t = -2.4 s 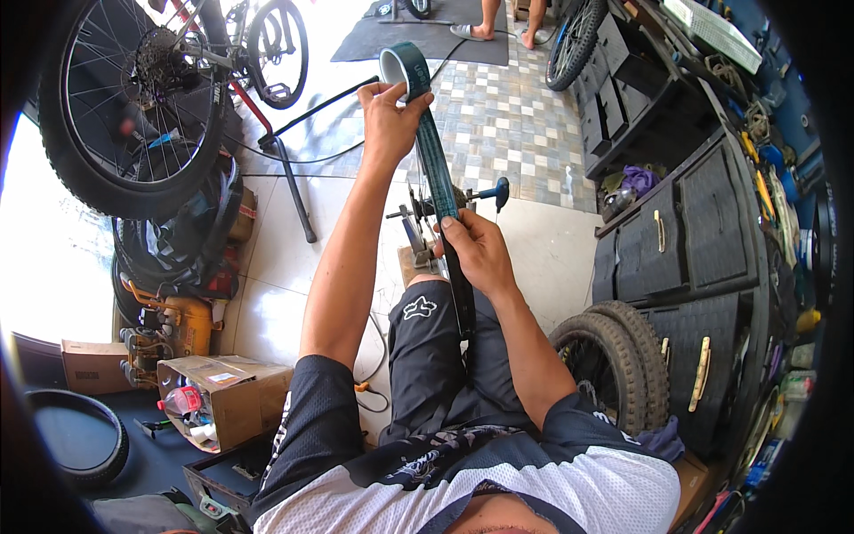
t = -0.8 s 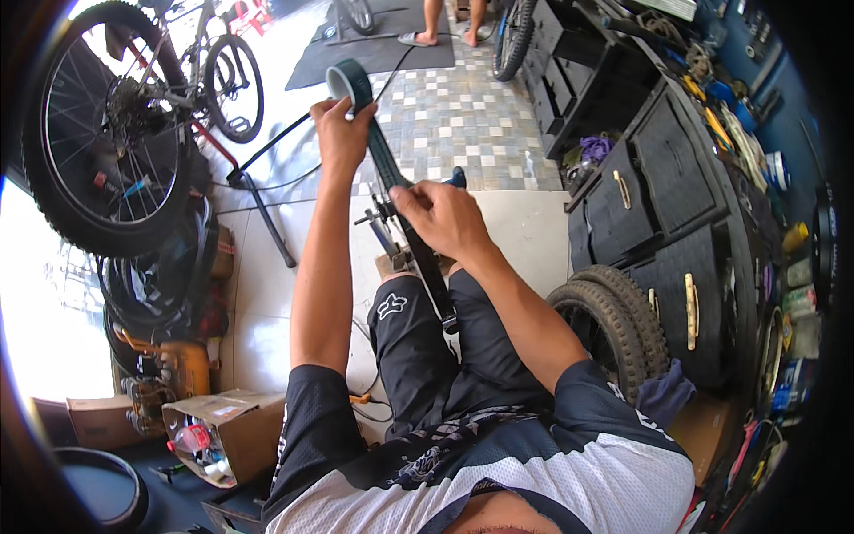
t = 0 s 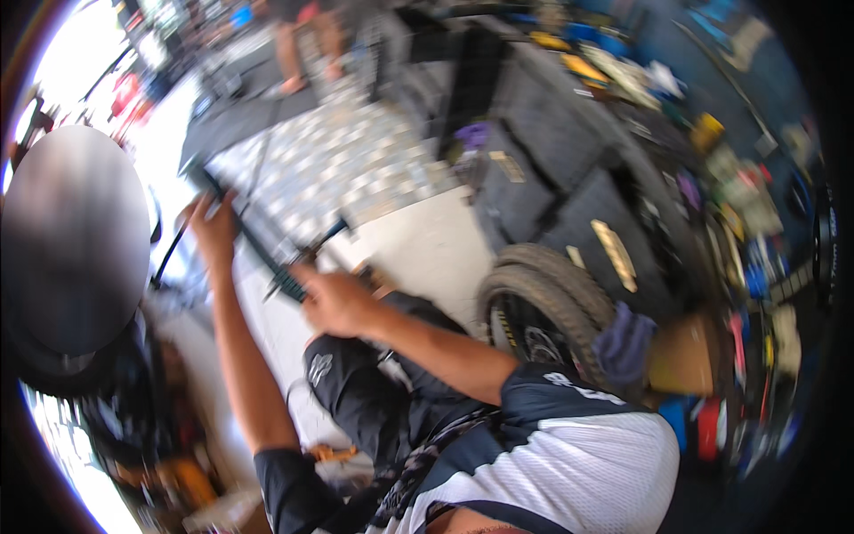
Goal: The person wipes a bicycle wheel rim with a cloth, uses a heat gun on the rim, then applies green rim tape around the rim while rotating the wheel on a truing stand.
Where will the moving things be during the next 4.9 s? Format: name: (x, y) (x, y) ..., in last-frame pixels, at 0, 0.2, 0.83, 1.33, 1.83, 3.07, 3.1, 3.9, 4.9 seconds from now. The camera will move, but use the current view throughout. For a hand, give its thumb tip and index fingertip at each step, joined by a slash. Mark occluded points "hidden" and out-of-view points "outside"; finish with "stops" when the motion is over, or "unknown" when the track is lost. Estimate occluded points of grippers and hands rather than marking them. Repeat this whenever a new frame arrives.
green rim tape roll: (199, 175) (197, 183) (205, 168) (212, 170) (211, 168) (211, 172) (212, 172) (213, 168) (217, 177)
bicycle wheel without tire: (274, 260) (287, 270) (298, 268) (306, 283) (306, 280) (309, 288) (310, 287) (306, 292) (306, 295)
purple cloth: (623, 343) (623, 343) (624, 339) (471, 313) (383, 322) (376, 359) (374, 357) (362, 314) (368, 337)
left hand: (231, 196)/(216, 192) (221, 193)/(209, 186) (211, 190)/(201, 187) (240, 180)/(225, 179) (240, 178)/(226, 177) (242, 184)/(228, 183) (242, 183)/(228, 182) (243, 181)/(228, 179) (244, 189)/(230, 185)
right hand: (310, 303)/(295, 270) (358, 293)/(350, 242) (643, 322)/(652, 323) (519, 299)/(531, 293) (365, 299)/(350, 273) (338, 331)/(339, 305) (341, 329)/(343, 303) (311, 266)/(315, 246) (343, 309)/(321, 272)

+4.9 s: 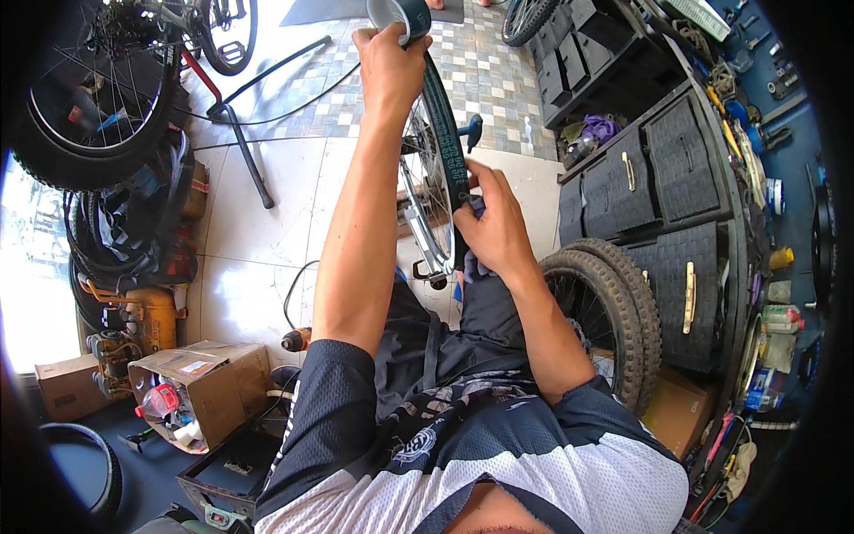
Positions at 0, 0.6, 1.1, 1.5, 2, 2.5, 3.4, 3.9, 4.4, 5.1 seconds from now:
green rim tape roll: (399, 15) (381, 17) (381, 15) (379, 17) (390, 41) (390, 31) (435, 63) (428, 14) outside outside
bicycle wheel without tire: (435, 174) (437, 172) (434, 159) (436, 160) (436, 165) (436, 157) (430, 146) (434, 150) (428, 142) (425, 139)
purple cloth: (474, 247) (484, 214) (472, 202) (490, 229) (460, 164) (466, 183) (447, 168) (448, 178) (453, 200) (456, 206)
left hand: (425, 41)/(406, 30) (414, 44)/(399, 35) (412, 41)/(397, 29) (412, 44)/(397, 31) (423, 68)/(411, 49) (419, 60)/(407, 44) (466, 80)/(465, 78) outside/(450, 10) outside (423, 18)/(424, 10)
right hand: (467, 206)/(467, 160) (463, 168)/(463, 153) (448, 204)/(445, 182) (474, 210)/(473, 191) (445, 160)/(452, 154) (447, 179)/(454, 174) (438, 163)/(434, 139) (440, 177)/(439, 151) (442, 202)/(444, 174) (442, 207)/(446, 180)

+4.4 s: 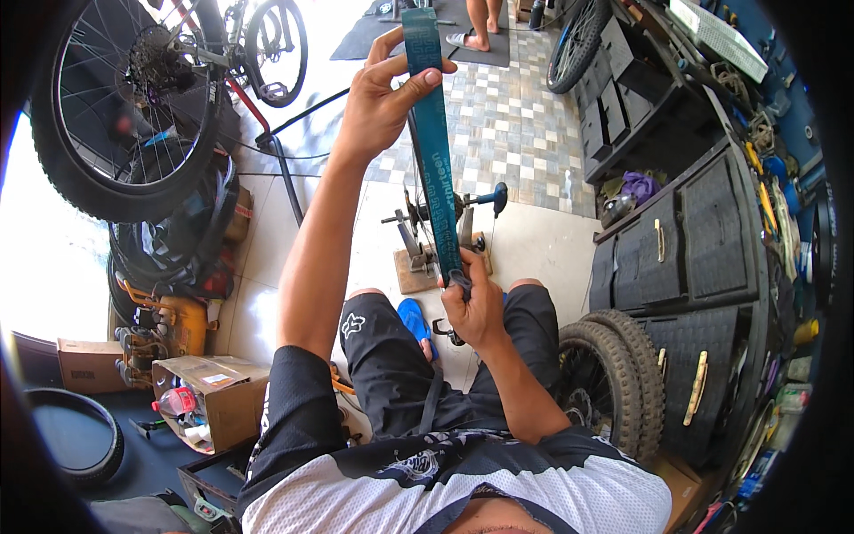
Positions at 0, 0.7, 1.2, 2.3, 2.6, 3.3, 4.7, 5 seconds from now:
green rim tape roll: (422, 41) (413, 59) (401, 70) (398, 68) (402, 72) (407, 78) (407, 76) (399, 69)
purple cloth: (459, 280) (461, 287) (459, 288) (460, 279) (470, 253) (474, 225) (496, 300) (477, 296)
left hand: (440, 77)/(448, 69) (435, 91)/(437, 80) (428, 99)/(426, 86) (424, 95)/(410, 93) (427, 102)/(413, 95) (430, 110)/(416, 100) (433, 108)/(414, 97) (425, 97)/(409, 91)
right hand: (447, 283)/(454, 253) (446, 288)/(456, 259) (450, 288)/(456, 258) (452, 279)/(454, 249) (455, 247)/(469, 218) (423, 144)/(454, 121) (496, 242)/(494, 232) (465, 293)/(471, 281)

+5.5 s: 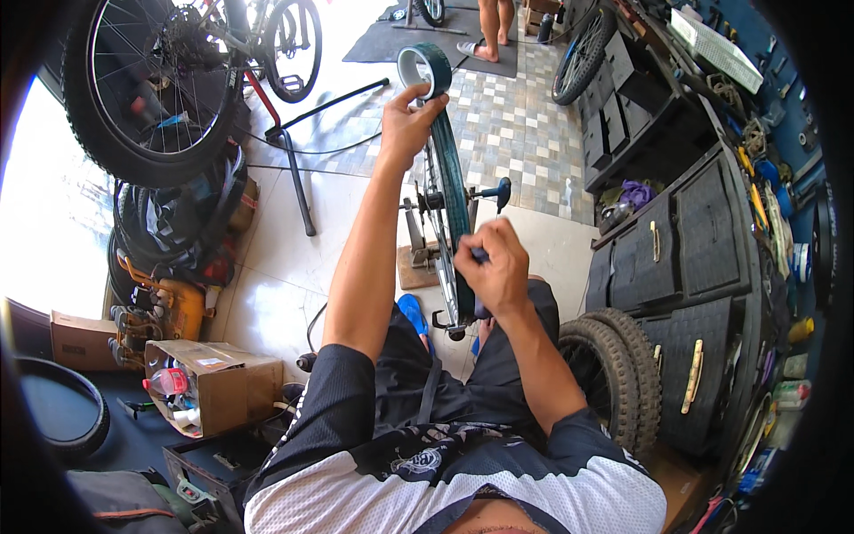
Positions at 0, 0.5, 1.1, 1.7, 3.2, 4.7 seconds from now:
green rim tape roll: (424, 71) (430, 104) (436, 130) (444, 105) (415, 38) (416, 59)
bicycle wheel without tire: (447, 211) (450, 241) (451, 236) (447, 204) (446, 194) (445, 191)
purple cloth: (478, 255) (474, 228) (471, 222) (460, 230) (463, 256) (463, 257)
left hand: (444, 100)/(433, 94) (450, 141)/(445, 126) (455, 167)/(446, 148) (454, 83)/(465, 93) (437, 61)/(434, 47) (437, 82)/(434, 69)
right hand: (465, 245)/(471, 245) (447, 164)/(458, 159) (453, 213)/(463, 190) (454, 225)/(456, 198) (458, 252)/(461, 221) (459, 253)/(463, 219)

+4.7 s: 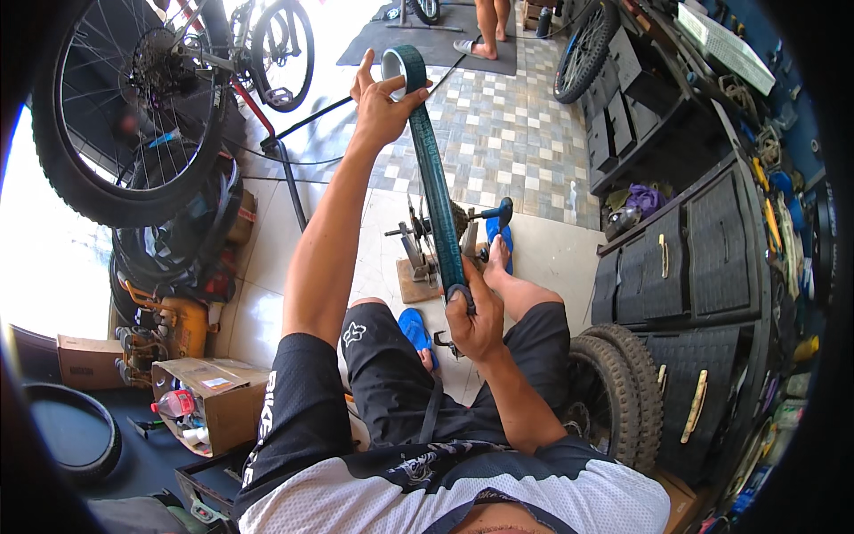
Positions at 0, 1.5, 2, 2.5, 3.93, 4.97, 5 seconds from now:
bicycle wheel without tire: (439, 224) (446, 248) (443, 238) stops
purple cloth: (459, 296) (478, 233) (472, 273) (474, 294) (474, 317) stops
left hand: (429, 97)/(424, 83) (433, 111)/(421, 104) (431, 97)/(419, 92) (431, 104)/(412, 95) stops
right hand: (455, 292)/(459, 254) (428, 158)/(457, 113) (456, 272)/(476, 231) (463, 290)/(479, 258) (463, 307)/(468, 303) (462, 315)/(472, 314) (463, 315)/(473, 314)

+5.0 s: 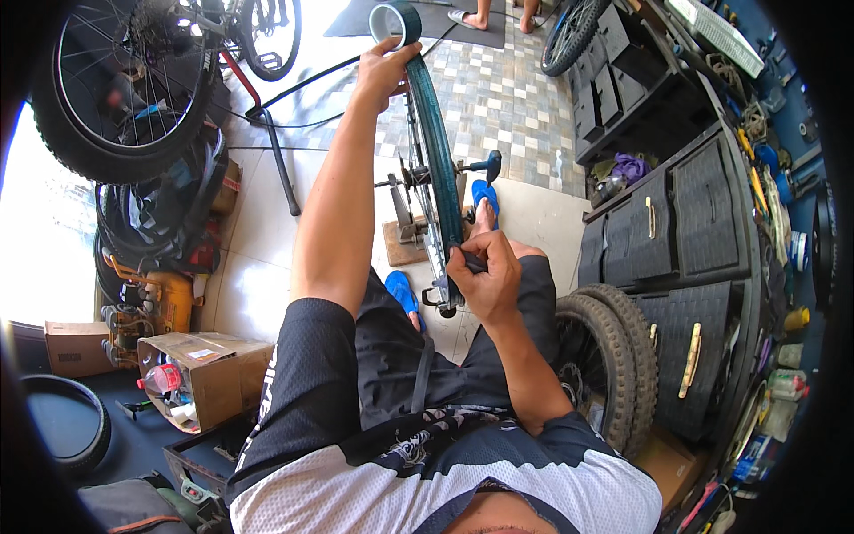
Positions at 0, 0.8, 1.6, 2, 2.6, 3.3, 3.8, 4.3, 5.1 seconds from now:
green rim tape roll: (395, 24) (407, 65) (400, 56) (414, 106) (424, 79) outside outside (391, 8) (397, 19)
bicycle wheel without tire: (434, 180) (441, 209) (435, 186) (438, 209) (434, 178) (431, 169) stops
purple cloth: (471, 258) (476, 208) (462, 202) (449, 180) (449, 210) (450, 231) stops
left hand: (423, 47)/(402, 43) (436, 97)/(422, 84) (429, 86)/(417, 76) (441, 137)/(434, 118) (437, 59)/(451, 70) outside (413, 14)/(414, 3) (416, 32)/(414, 21) (419, 41)/(417, 29)
right hand: (455, 252)/(466, 250) (431, 134)/(456, 108) (446, 194)/(467, 157) (439, 176)/(446, 148) (443, 206)/(449, 179) (445, 226)/(446, 197) stops

